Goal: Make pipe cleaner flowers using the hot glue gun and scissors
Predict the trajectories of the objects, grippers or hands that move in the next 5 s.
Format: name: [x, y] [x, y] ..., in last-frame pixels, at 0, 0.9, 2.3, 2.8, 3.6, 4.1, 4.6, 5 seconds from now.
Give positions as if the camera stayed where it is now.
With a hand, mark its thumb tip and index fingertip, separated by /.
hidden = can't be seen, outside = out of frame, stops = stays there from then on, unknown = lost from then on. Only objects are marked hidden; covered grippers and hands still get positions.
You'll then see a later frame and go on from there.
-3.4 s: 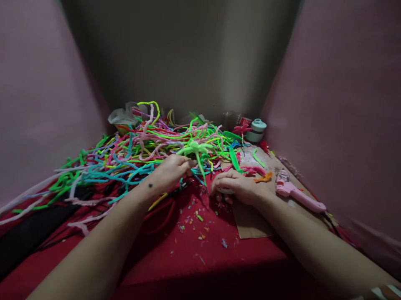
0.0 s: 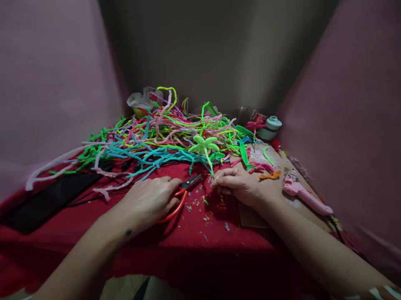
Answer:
light green pipe cleaner flower with leaf: [205, 148] [208, 146] [210, 138] [210, 139] [209, 139] [208, 136] [201, 143] [203, 148]
scissors with red and yellow handles: [177, 197] [166, 179] stops
left hand: [177, 192]/[179, 187] [213, 174]/[213, 179] [207, 174]/[210, 176] [211, 176]/[210, 179] [214, 170]/[208, 168] [218, 165]/[213, 169] [211, 161]/[205, 170] [216, 163]/[211, 169]
right hand: [217, 183]/[215, 187] [219, 185]/[219, 189] [217, 188]/[217, 194] [219, 186]/[219, 192] [218, 189]/[220, 194] [220, 183]/[218, 188] [226, 172]/[220, 172] [227, 171]/[220, 170]

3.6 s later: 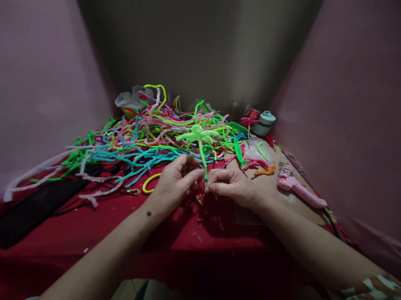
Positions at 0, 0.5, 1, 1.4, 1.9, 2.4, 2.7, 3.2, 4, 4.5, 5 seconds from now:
light green pipe cleaner flower with leaf: [199, 137] [197, 135] [192, 142] [193, 147] [193, 149] [193, 149] [193, 149] [192, 148] [199, 145] [201, 143] [200, 140]
white perforated tape roll: hidden hidden [223, 176] [222, 176] [225, 173] [225, 171] [225, 173] [236, 169] hidden hidden hidden
left hand: [205, 170]/[200, 168] [209, 165]/[205, 169] [203, 161]/[198, 170] [207, 162]/[203, 169] [218, 169]/[210, 170] [217, 167]/[212, 171] [212, 166]/[207, 177] [206, 161]/[199, 174] [210, 167]/[197, 174] stops
right hand: [210, 189]/[212, 195] [212, 183]/[210, 189] [218, 171]/[212, 172] [219, 170]/[211, 169] [218, 171]/[207, 161] [217, 171]/[214, 152] [216, 173]/[214, 153] [230, 172]/[223, 162] [253, 185]/[243, 180] [257, 191]/[246, 180] [242, 188]/[234, 176]

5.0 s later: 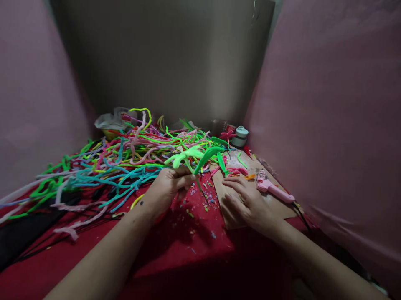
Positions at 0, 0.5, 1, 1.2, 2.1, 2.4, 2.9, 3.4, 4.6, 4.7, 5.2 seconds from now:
light green pipe cleaner flower with leaf: [187, 157] [185, 152] [185, 159] [186, 157] [190, 159] [191, 158] [195, 143] [206, 143] [205, 153] [205, 151] [203, 145]
left hand: [197, 180]/[188, 187] [192, 170]/[188, 167] [191, 174]/[192, 182] [191, 176]/[195, 177] [192, 181]/[199, 174] [193, 186]/[201, 178] [193, 179]/[205, 167] [159, 140]/[162, 138] [216, 188]/[215, 190] [215, 207]/[215, 209] [193, 172]/[190, 181]
right hand: [227, 195]/[220, 185] [189, 179]/[192, 187] [188, 187]/[183, 192] [187, 183]/[185, 195] [188, 184]/[181, 197] [188, 184]/[180, 194] [190, 170]/[186, 175] [198, 160]/[194, 160] [198, 170]/[198, 175] [199, 168]/[198, 173] [197, 166]/[194, 170]

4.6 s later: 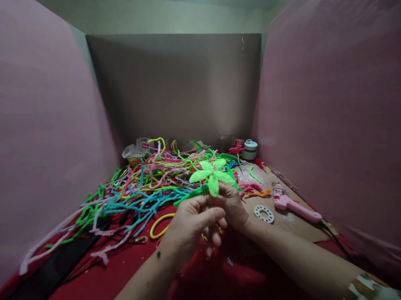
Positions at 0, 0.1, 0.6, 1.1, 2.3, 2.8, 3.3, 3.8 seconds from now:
light green pipe cleaner flower with leaf: [212, 176] [213, 173] [211, 166] [209, 171] [209, 172] [212, 167] [215, 163] [206, 164]
left hand: [225, 211]/[225, 212] [227, 231]/[228, 232] [203, 194]/[201, 203] [212, 196]/[211, 202] [216, 190]/[211, 193] [218, 195]/[215, 210] [197, 177]/[198, 185] [213, 180]/[213, 184]
right hand: [208, 192]/[208, 197] [209, 189]/[209, 194] [207, 188]/[204, 192] [208, 192]/[202, 193] [207, 192]/[204, 194] [208, 188]/[206, 193] [211, 182]/[209, 184] [210, 183]/[207, 193]

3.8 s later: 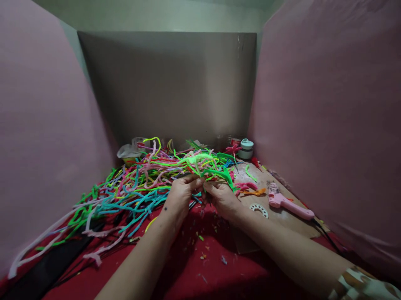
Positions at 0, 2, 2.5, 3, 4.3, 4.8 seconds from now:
light green pipe cleaner flower with leaf: [200, 163] [206, 188] [183, 169] [182, 169] [235, 153] [232, 153]
left hand: [208, 180]/[208, 184] [206, 197]/[205, 199] [197, 183]/[196, 182] [197, 183]/[197, 182] [206, 192]/[207, 193] [203, 192]/[205, 191]
right hand: [204, 183]/[202, 192] [215, 171]/[214, 169] [214, 174]/[209, 177] [198, 195]/[200, 202] [238, 161]/[242, 159] [239, 156]/[242, 155]

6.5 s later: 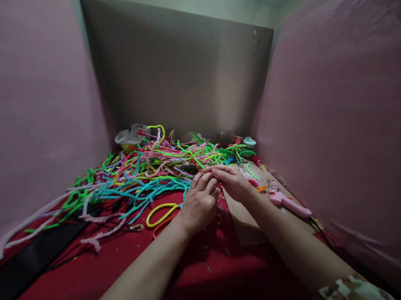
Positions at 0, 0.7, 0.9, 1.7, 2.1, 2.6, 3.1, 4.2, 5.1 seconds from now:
left hand: [220, 194]/[221, 190] [225, 204]/[232, 200] [228, 209]/[235, 208] [231, 211]/[236, 214] [229, 212]/[236, 208] [230, 212]/[238, 207] [228, 210]/[239, 208] [229, 208]/[231, 209] [222, 205]/[228, 203]
right hand: [212, 172]/[205, 173] [222, 182]/[220, 184] [224, 185]/[221, 187] [224, 185]/[223, 188] [225, 185]/[225, 189] [228, 181]/[227, 188] [226, 178]/[224, 183] [249, 157]/[254, 154] [273, 140]/[270, 145]

